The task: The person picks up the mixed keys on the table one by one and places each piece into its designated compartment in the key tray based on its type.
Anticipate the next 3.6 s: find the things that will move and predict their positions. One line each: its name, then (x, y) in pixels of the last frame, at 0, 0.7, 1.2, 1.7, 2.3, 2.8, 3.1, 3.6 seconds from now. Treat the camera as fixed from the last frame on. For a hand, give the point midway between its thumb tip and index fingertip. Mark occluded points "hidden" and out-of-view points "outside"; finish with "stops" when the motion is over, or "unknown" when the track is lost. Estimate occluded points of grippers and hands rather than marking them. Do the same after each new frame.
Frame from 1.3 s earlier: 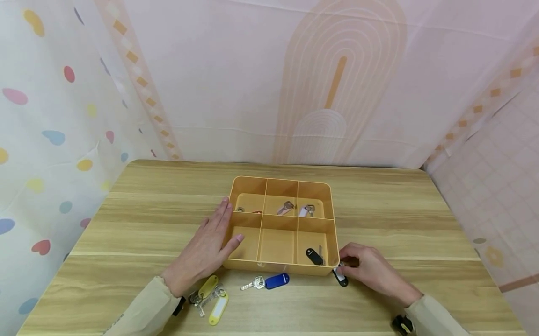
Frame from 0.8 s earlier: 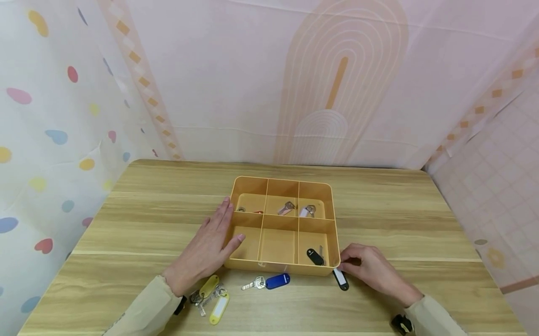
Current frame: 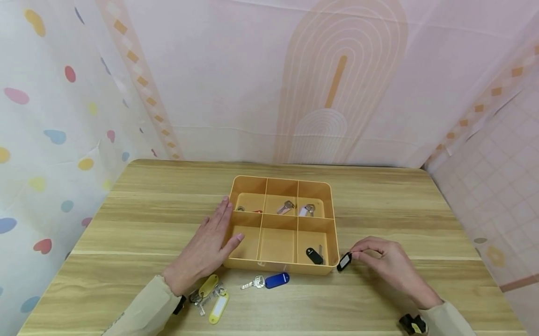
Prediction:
key with black tag: (345, 260) (352, 247) (347, 243) (335, 239) (321, 241) (314, 243) (313, 242) hidden
right hand: (337, 253) (344, 242) (340, 234) (328, 231) (311, 234) (304, 236) (302, 237) unknown

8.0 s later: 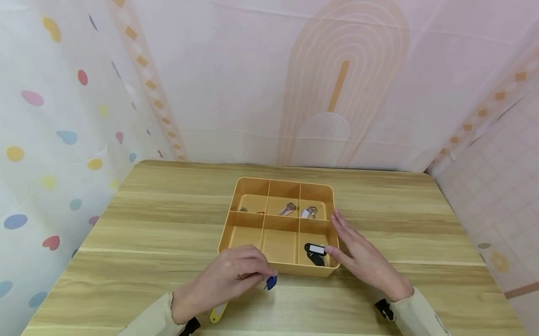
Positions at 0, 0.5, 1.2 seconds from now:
key with blue tag: (270, 282) (278, 254) hidden
left hand: (259, 274) (266, 247) unknown

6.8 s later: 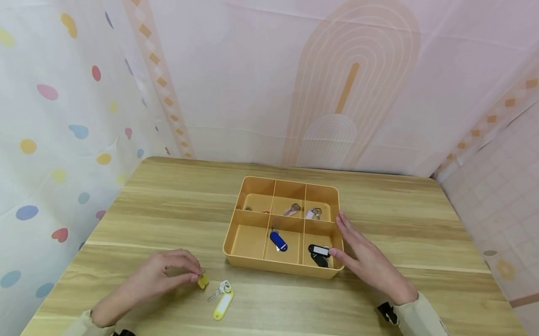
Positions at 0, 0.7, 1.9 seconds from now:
key with yellow tag: (203, 281) (211, 265) hidden
left hand: (189, 275) (197, 259) unknown

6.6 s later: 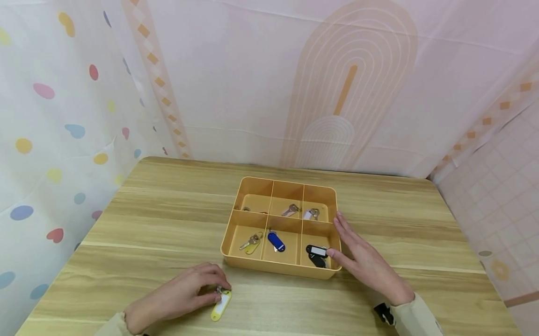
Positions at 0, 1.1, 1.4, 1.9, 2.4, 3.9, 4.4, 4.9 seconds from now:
key with yellow tag and white label: (221, 302) (222, 305) (223, 294) (224, 282) (230, 271) (241, 241) (241, 242) hidden
left hand: (216, 293) (214, 290) (212, 285) (210, 277) (215, 264) (228, 232) (228, 233) unknown

